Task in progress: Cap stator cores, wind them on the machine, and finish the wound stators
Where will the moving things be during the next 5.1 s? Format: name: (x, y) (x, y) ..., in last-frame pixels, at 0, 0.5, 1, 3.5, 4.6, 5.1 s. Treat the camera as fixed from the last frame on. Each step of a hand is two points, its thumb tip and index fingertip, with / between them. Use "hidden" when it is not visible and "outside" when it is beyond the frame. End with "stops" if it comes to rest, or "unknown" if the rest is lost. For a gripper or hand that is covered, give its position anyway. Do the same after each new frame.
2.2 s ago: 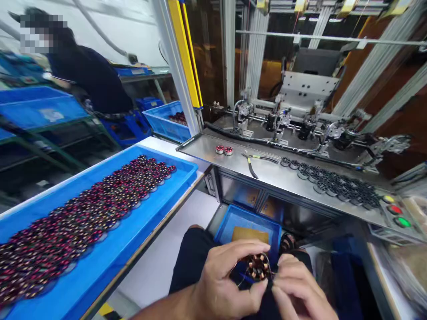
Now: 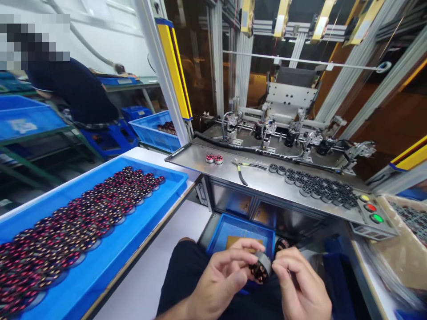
copper-wound stator: (261, 268) (261, 275) (256, 285) (247, 261) (254, 253) (261, 275)
left hand: (246, 276)/(255, 264) (258, 278)/(268, 279) (234, 317)/(241, 266) (238, 298)/(238, 246) (250, 261)/(251, 241) (257, 300)/(261, 252)
right hand: (279, 266)/(275, 274) (281, 289)/(274, 289) (275, 275)/(271, 288) unknown

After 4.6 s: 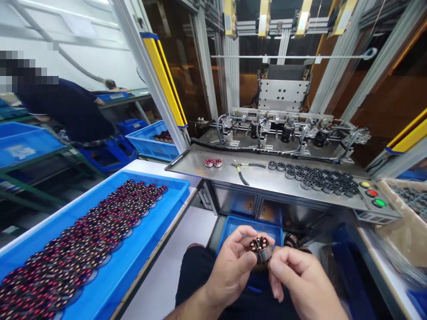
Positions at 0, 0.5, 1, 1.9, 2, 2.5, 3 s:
copper-wound stator: (260, 250) (269, 270) (273, 267) (267, 266) (267, 266) (242, 283) (204, 244)
left hand: (257, 257)/(257, 238) (267, 294)/(267, 247) (285, 296)/(281, 255) (269, 278)/(277, 257) (267, 276)/(279, 260) (250, 306)/(254, 275) (200, 245)/(204, 235)
right hand: (269, 260)/(274, 284) (285, 271)/(257, 273) (280, 280)/(279, 260) (303, 263)/(305, 269) (305, 272)/(306, 267) (274, 243)/(285, 249) (239, 176)/(241, 167)

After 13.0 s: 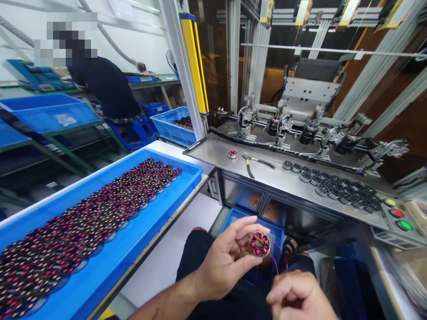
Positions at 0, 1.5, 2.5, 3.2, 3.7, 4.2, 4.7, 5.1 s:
red-wound stator: (260, 244) (268, 255) (266, 263) (265, 257) (266, 258) (265, 262) (264, 264) (267, 268)
left hand: (260, 260)/(256, 219) (272, 271)/(264, 227) (273, 270)/(278, 252) (273, 274)/(273, 245) (274, 276)/(273, 245) (267, 281)/(276, 249) (264, 281)/(275, 251) (266, 291)/(278, 258)
right hand: (277, 317)/(269, 304) (283, 259)/(283, 273) (276, 272)/(284, 256) (285, 251)/(284, 264) (283, 262)/(284, 272) (286, 273)/(286, 280) (283, 277)/(280, 285) (288, 293)/(284, 270)

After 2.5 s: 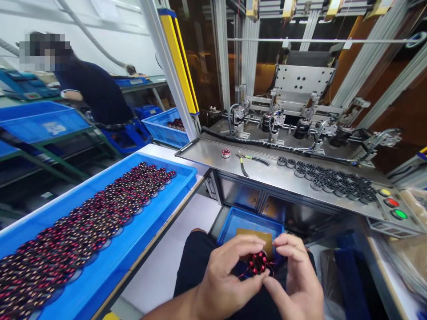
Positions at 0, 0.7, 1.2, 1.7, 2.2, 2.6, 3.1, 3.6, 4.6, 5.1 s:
red-wound stator: (258, 262) (257, 256) (257, 257) (257, 261) (255, 263) (257, 267) (262, 267) (266, 265) (268, 275) (275, 266)
left hand: (265, 269)/(268, 251) (266, 272)/(264, 244) (266, 275)/(264, 244) (259, 281)/(266, 247) (257, 281)/(265, 250) (258, 291)/(268, 257) (271, 295)/(272, 262) (275, 288)/(261, 254) (246, 275)/(265, 260) (267, 305)/(263, 269)
right hand: (268, 271)/(276, 254) (277, 249)/(277, 262) (275, 260)/(276, 270) (277, 271)/(278, 278) (275, 276)/(271, 284) (277, 292)/(273, 269) (275, 278)/(268, 281) unknown

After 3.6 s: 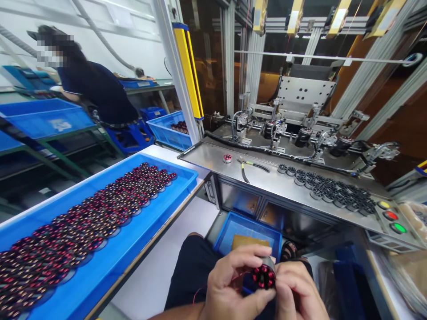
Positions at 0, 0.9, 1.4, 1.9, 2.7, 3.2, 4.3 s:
red-wound stator: (264, 275) (266, 285) (273, 276) (274, 274) (274, 288) (271, 273) (273, 276)
left hand: (273, 299)/(260, 263) (245, 284)/(264, 270) (265, 316)/(261, 279) (274, 295)/(274, 270) (267, 318)/(265, 269) (271, 292)/(280, 266) (271, 304)/(282, 278)

